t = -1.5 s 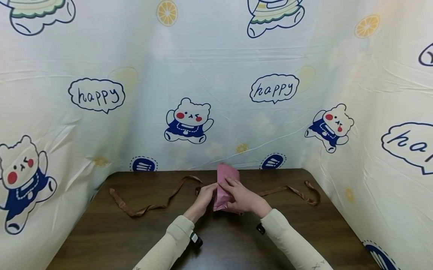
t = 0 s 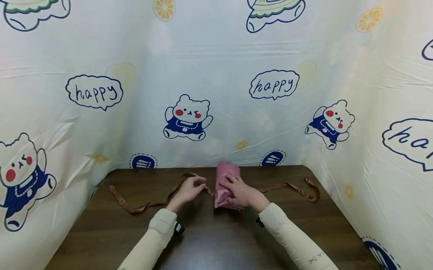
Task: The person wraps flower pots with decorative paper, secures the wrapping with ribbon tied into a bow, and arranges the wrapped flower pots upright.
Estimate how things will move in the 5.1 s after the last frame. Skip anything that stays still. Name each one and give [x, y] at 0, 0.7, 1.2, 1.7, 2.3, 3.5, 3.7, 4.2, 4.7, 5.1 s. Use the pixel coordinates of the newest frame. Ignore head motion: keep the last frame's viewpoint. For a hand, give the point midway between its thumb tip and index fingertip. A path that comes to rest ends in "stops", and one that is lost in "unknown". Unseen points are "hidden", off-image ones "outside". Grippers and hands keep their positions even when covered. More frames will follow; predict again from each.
brown satin ribbon: [206, 188] [202, 187] [201, 188] [202, 184] [230, 175] [226, 175] [227, 174] [228, 176] [230, 172] [228, 171]
left hand: [198, 182] [114, 201] [141, 184] [200, 151] [221, 173] [222, 188] [222, 189] [226, 190] stops
right hand: [216, 191] [214, 193] [212, 194] [212, 195] [212, 194] [221, 190] [228, 182] [231, 178] [254, 169] [269, 176]

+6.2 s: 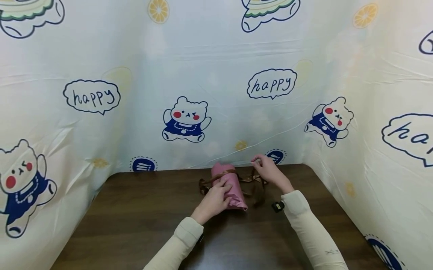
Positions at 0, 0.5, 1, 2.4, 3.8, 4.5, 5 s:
brown satin ribbon: [230, 172] [230, 171] [227, 172] [222, 173] [222, 175] [221, 180] [222, 179]
left hand: [226, 192] [226, 191] [227, 192] [226, 191] [181, 202] [146, 209] [172, 191]
right hand: [246, 164] [246, 165] [214, 150] [220, 175] [219, 191] [217, 193] [215, 193]

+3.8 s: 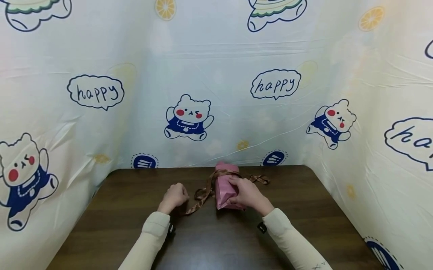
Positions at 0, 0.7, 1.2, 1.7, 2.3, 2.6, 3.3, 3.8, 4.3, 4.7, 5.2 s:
left hand: [182, 200] [147, 206] [174, 189] [224, 189] [223, 191] stops
right hand: [220, 190] [219, 191] [217, 192] [219, 190] [229, 173] [228, 177] [250, 177] [283, 172] [265, 181] [233, 182] [233, 180]

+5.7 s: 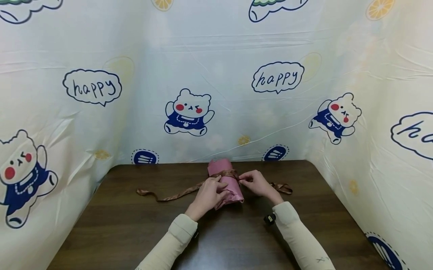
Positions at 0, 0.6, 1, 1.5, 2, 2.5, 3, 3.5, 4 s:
right hand: [233, 181] [231, 182] [232, 183] [236, 181] [233, 174] [238, 183] [254, 174] [274, 170] [305, 175]

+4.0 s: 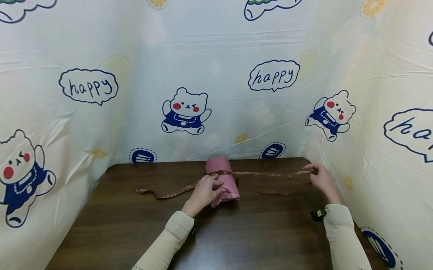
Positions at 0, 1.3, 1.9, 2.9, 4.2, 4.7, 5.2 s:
brown satin ribbon: [225, 173] [222, 172] [221, 173] [220, 175] [219, 179] [219, 179] [214, 179]
left hand: [218, 186] [216, 186] [212, 184] [203, 184] [189, 193] [194, 194] [192, 197]
right hand: [301, 172] [228, 181] [228, 184] [228, 186] [234, 189] [232, 183] [212, 181]

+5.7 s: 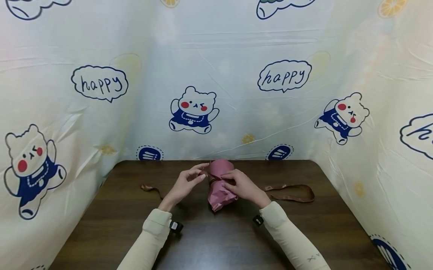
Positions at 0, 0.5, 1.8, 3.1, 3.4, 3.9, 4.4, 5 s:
left hand: [200, 177] [202, 162] [211, 162] [216, 168] [215, 169] [218, 173] [218, 169] [214, 166]
right hand: [215, 182] [226, 176] [220, 165] [219, 175] [218, 175] [220, 172] [216, 177] [219, 175]

